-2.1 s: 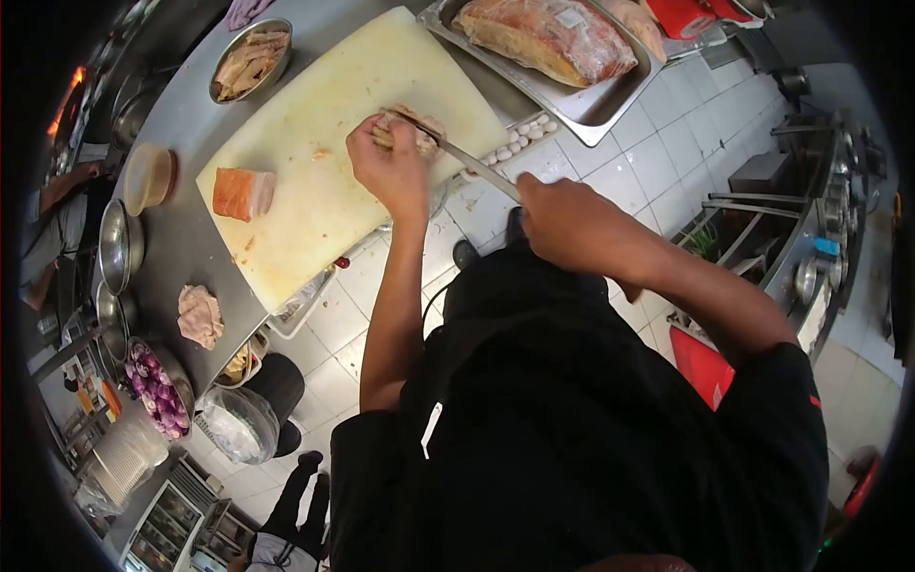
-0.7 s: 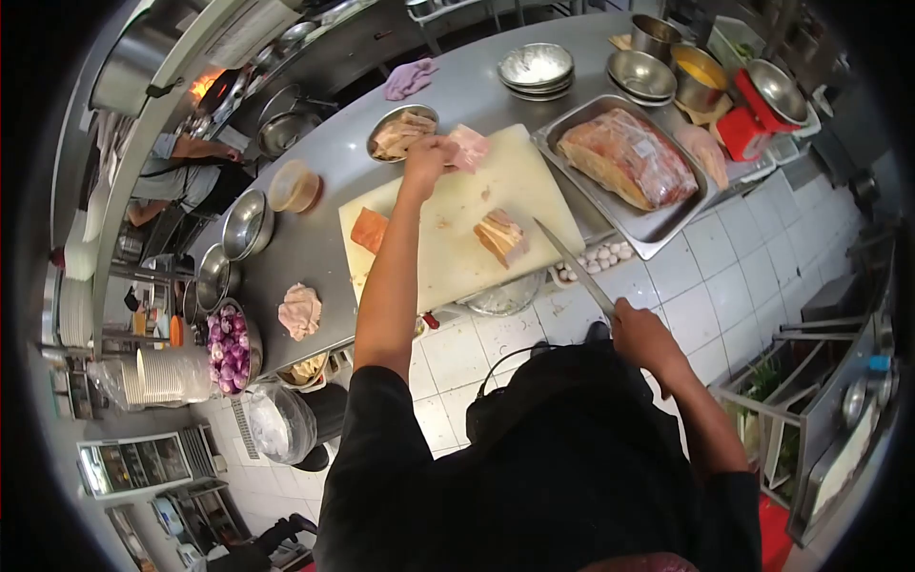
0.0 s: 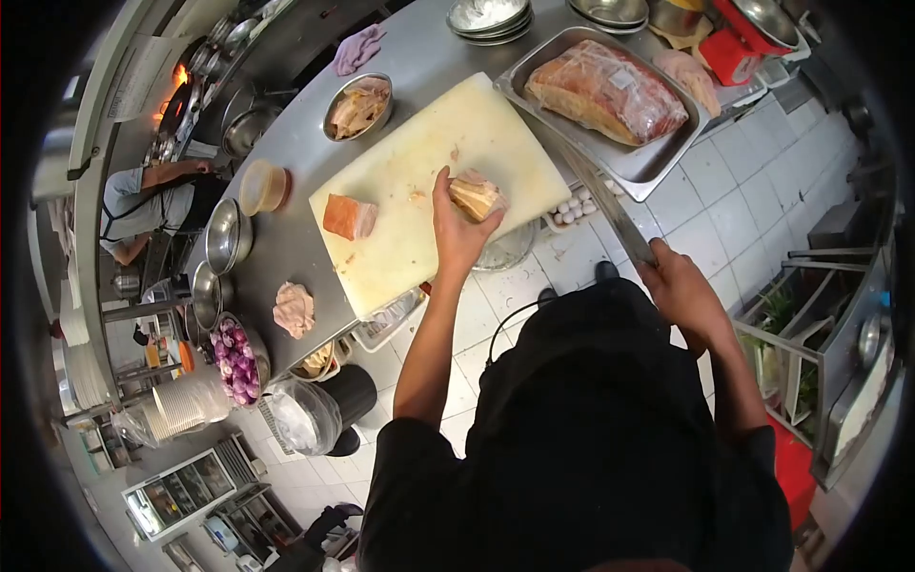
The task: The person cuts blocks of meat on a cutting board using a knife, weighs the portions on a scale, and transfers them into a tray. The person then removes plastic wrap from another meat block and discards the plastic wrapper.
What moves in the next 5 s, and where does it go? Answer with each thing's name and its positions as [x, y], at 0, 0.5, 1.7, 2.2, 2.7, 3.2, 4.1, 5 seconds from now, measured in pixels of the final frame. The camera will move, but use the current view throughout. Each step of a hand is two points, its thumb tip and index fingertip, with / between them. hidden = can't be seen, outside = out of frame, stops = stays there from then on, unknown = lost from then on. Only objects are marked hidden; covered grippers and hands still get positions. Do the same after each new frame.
long knife with orange handle: [623, 229] [748, 172] [830, 194] [825, 202] [810, 167] [583, 395] [477, 479] [522, 477]
small pork belly block: [475, 196] [601, 67] [760, 23] [737, 13] [720, 15] [538, 503] outside outside
left hand: [502, 212]/[438, 166] [601, 69]/[578, 21] [774, 35]/outside [747, 27]/outside [749, 56]/outside [540, 514]/[527, 503] outside outside
right hand: [647, 264]/[656, 263] [762, 210]/[766, 217] [833, 217]/[829, 225] [828, 224]/[825, 231] [809, 194]/[806, 198] [598, 400]/[602, 392] [491, 475]/[493, 471] [540, 473]/[542, 470]

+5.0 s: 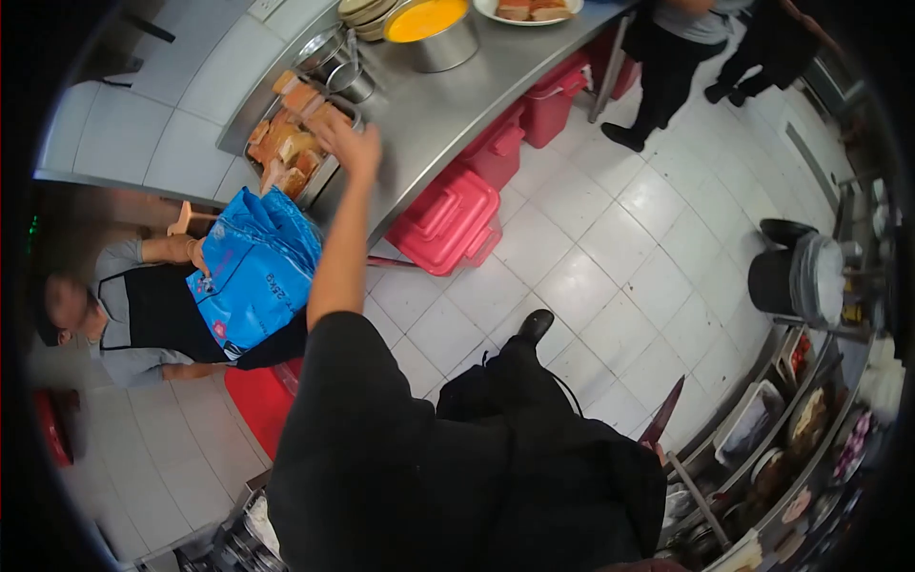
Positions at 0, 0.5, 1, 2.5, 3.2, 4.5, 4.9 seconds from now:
long knife with orange handle: [659, 422] [601, 542] [539, 571] outside outside outside outside
left hand: [371, 120]/[332, 99] [699, 467]/[731, 449] outside outside outside outside outside
right hand: [642, 437]/[641, 440] [590, 542]/[587, 542] [533, 568]/[531, 566] outside outside outside outside

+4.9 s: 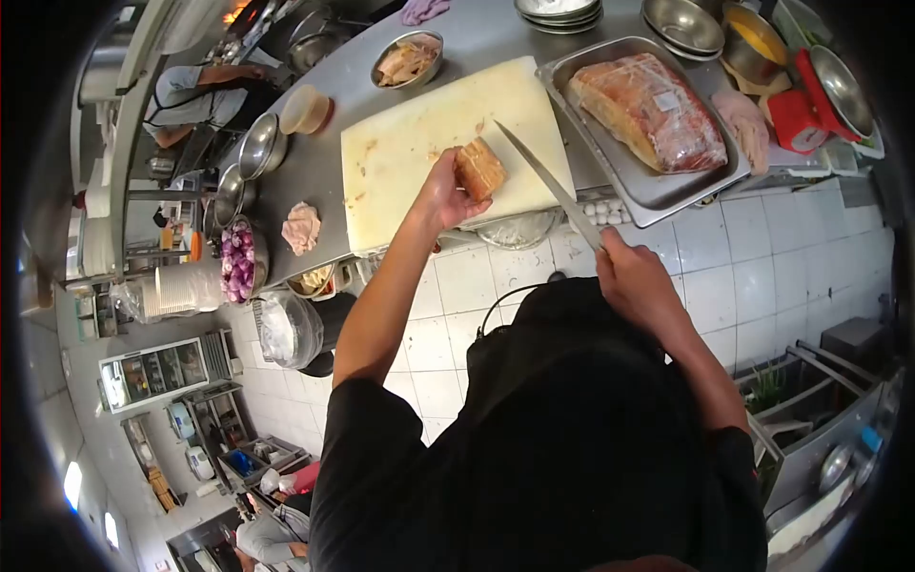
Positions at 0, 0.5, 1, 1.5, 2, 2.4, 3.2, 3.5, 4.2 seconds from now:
long knife with orange handle: [572, 209] [549, 215] [569, 213] [568, 217] [528, 161] [530, 138] [614, 182] [611, 185] [607, 202]
small pork block with orange skin: [479, 169] [463, 174] [513, 154] [508, 156] [511, 159] [483, 173] [478, 177] [478, 177] [490, 173]
small meat trimming: hidden hidden hidden hidden hidden [489, 106] [517, 129] [423, 39] hidden
left hand: [458, 143]/[478, 163] [486, 189]/[441, 150] [516, 176]/[500, 129] [514, 183]/[496, 133] [514, 187]/[507, 138] [492, 195]/[470, 143] [522, 137]/[523, 129] [434, 57]/[430, 54] [493, 196]/[494, 146]
right hand: [605, 253]/[610, 245] [578, 259]/[585, 254] [594, 265]/[603, 263] [599, 279]/[600, 266] [559, 215]/[559, 205] [560, 175]/[558, 165] [624, 218]/[630, 228] [620, 225]/[623, 233] [616, 233]/[626, 247]

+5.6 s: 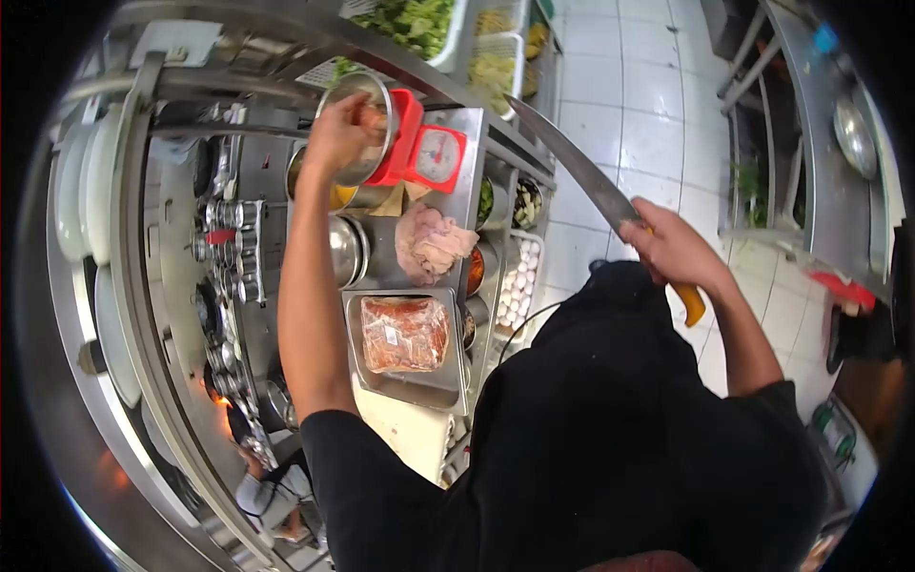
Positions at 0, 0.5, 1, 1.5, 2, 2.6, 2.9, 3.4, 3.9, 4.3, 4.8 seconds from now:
long knife with orange handle: [606, 197] [609, 184] [612, 184] [436, 295] [436, 443] [439, 445] [427, 441] [425, 438] [420, 437] [425, 434] [414, 428]
small pork block with orange skin: [369, 120] [363, 123] [351, 130] [327, 414] [412, 441] stops
left hand: [375, 133]/[367, 91] [375, 144]/[345, 84] [361, 144]/[346, 113] [353, 424]/[314, 420] [425, 438]/[403, 442] [395, 436]/[397, 433] stops
right hand: [625, 223]/[637, 231] [624, 204]/[636, 213] [628, 207]/[637, 215] [484, 323]/[491, 316] [469, 449]/[466, 438] [472, 455]/[467, 446] [459, 448]/[455, 442] [459, 452]/[452, 441] [448, 444]/[448, 439] [456, 441]/[453, 435] [439, 431]/[436, 423]

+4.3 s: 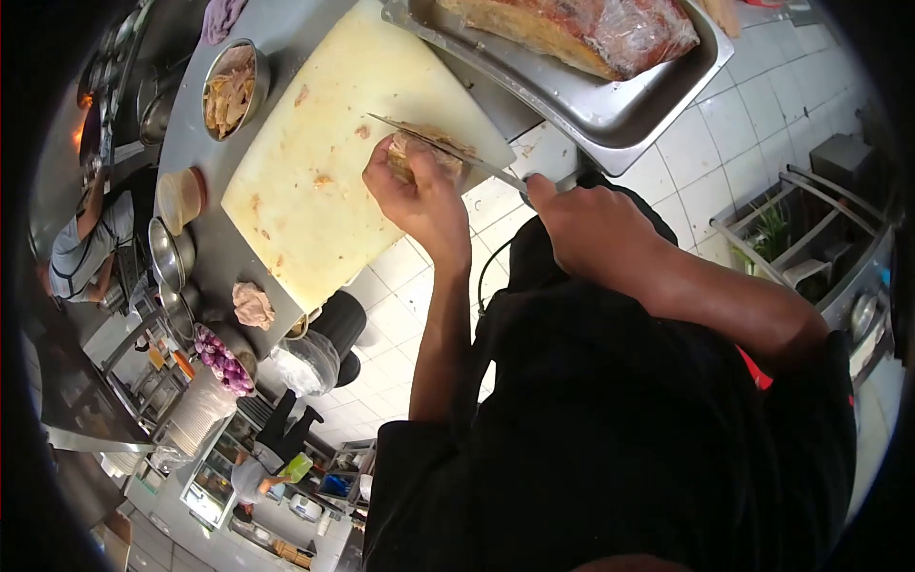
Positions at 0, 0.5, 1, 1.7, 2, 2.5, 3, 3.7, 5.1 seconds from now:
long knife with orange handle: [486, 167] [447, 145] [446, 65] [664, 117] [647, 145] [630, 166] [598, 197] [621, 255] [567, 462]
small pork block with orange skin: [427, 159] [425, 163] [423, 182] [423, 182] [423, 182] [423, 182] [411, 173] [457, 435] [607, 536]
thin pink meat trimming: hidden hidden [425, 111] [428, 105] [357, 85] [198, 88] stops
left hand: [413, 142]/[397, 135] [408, 147]/[392, 143] [404, 134]/[362, 98] [409, 125]/[404, 97] [348, 94]/[335, 90] [185, 112]/[174, 125] [442, 155]/[357, 165] [441, 441]/[424, 388] [602, 537]/[609, 533]
right hand: [568, 216]/[563, 201] [511, 176]/[502, 160] [491, 98]/[495, 89] [674, 164]/[673, 171] [656, 196]/[657, 202] [640, 222]/[643, 225] [618, 243]/[624, 249] [642, 280]/[641, 269] [571, 464]/[569, 458]

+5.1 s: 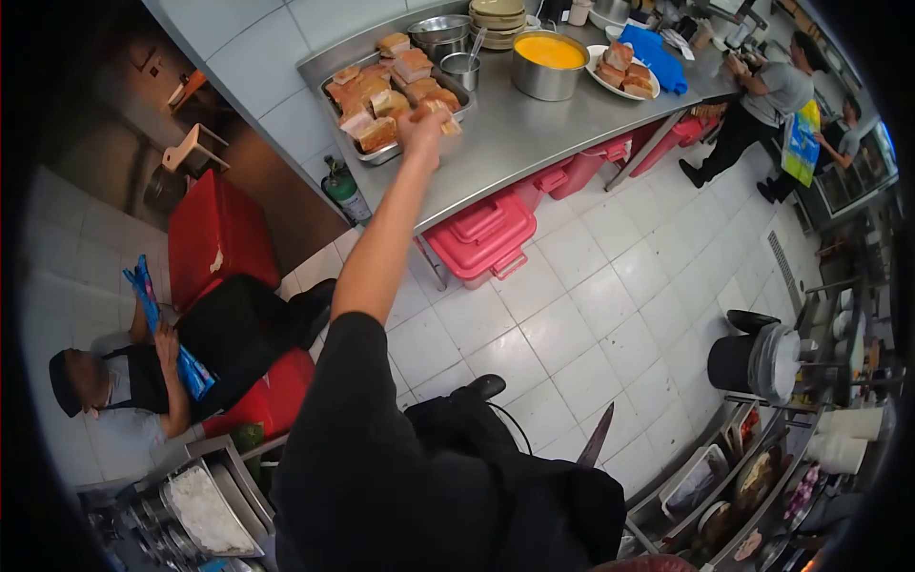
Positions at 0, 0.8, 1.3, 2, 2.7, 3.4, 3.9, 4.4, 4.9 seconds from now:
long knife with orange handle: [595, 440] [594, 426] [591, 445] outside outside outside outside outside outside
small pork block with orange skin: [436, 119] [382, 61] [385, 46] hidden hidden hidden hidden hidden hidden
left hand: [447, 110]/[423, 107] [396, 51]/[369, 56] [483, 117]/[458, 90] [648, 541]/[665, 531] outside outside outside outside outside
right hand: [588, 437]/[588, 438] [577, 421]/[577, 424] [570, 455]/[569, 457] outside outside outside outside outside outside

